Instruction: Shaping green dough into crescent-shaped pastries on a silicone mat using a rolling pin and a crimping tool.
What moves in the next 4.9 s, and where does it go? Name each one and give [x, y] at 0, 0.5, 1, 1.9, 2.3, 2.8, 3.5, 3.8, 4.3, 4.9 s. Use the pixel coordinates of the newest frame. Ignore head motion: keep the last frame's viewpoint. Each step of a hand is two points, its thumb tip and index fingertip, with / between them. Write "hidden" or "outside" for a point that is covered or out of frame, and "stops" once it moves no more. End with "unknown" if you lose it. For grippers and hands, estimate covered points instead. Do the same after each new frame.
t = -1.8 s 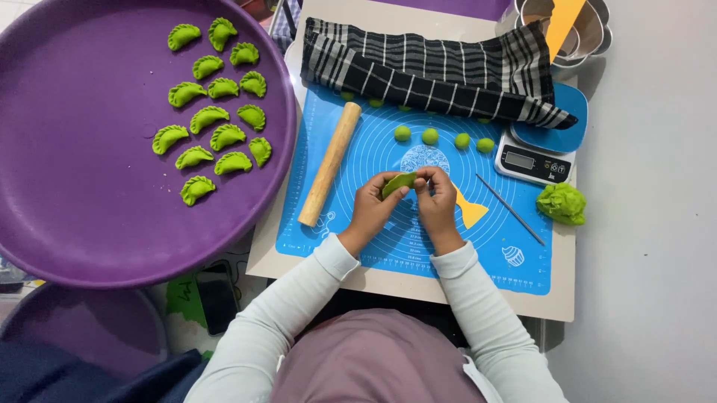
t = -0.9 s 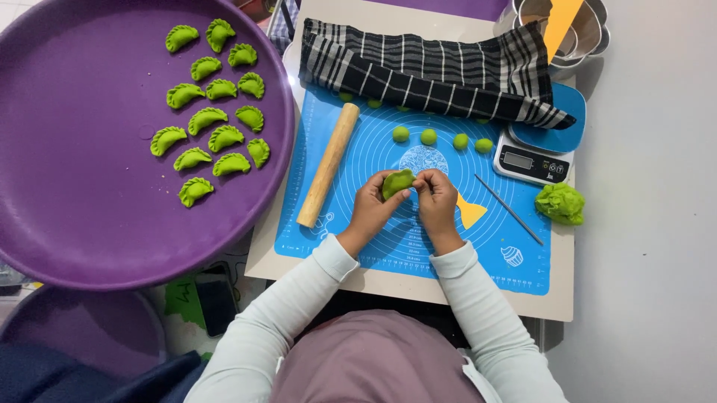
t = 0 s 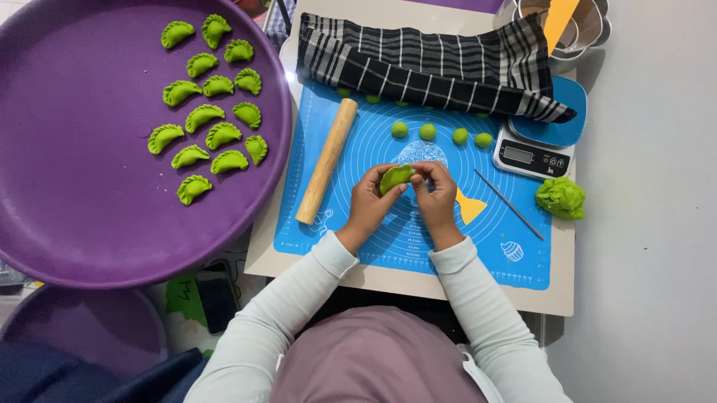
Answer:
green crescent pastry: [395, 178] [395, 177] [399, 180] [404, 182] [404, 184] [410, 182] [407, 185] stops
left hand: [403, 186]/[396, 164] [403, 184]/[394, 167] [407, 189]/[402, 170] [411, 192]/[406, 172] [413, 189]/[410, 174] [411, 188]/[409, 173] [413, 193]/[413, 175] stops
right hand: [411, 172]/[412, 167] [411, 168]/[411, 173] [412, 169]/[412, 166] [417, 170]/[414, 175] [409, 171]/[407, 168] [424, 167]/[411, 163] [414, 173]/[407, 168] [409, 177]/[409, 181] [415, 175]/[415, 181] [414, 180]/[415, 181]

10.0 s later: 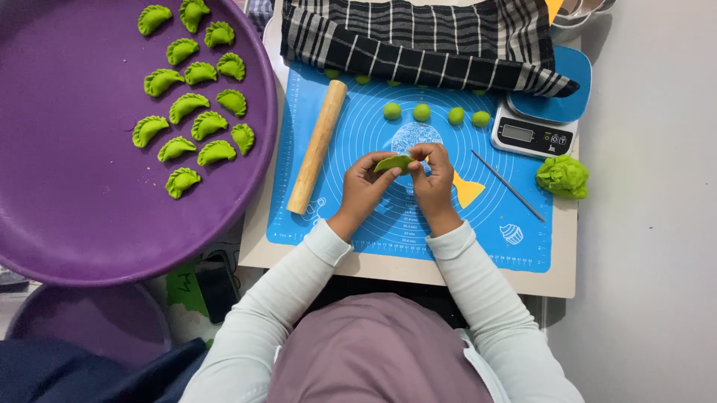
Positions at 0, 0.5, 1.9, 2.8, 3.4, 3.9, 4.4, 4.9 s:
left hand: [400, 168]/[396, 152] [400, 168]/[395, 152] [394, 165]/[385, 149] [385, 158]/[379, 142] stops
right hand: [409, 163]/[409, 155] [410, 159]/[410, 161] [407, 162]/[406, 151] [401, 141]/[397, 137] [390, 143]/[389, 145] [400, 133]/[392, 145] [395, 139]/[393, 136] [394, 139]/[393, 141]

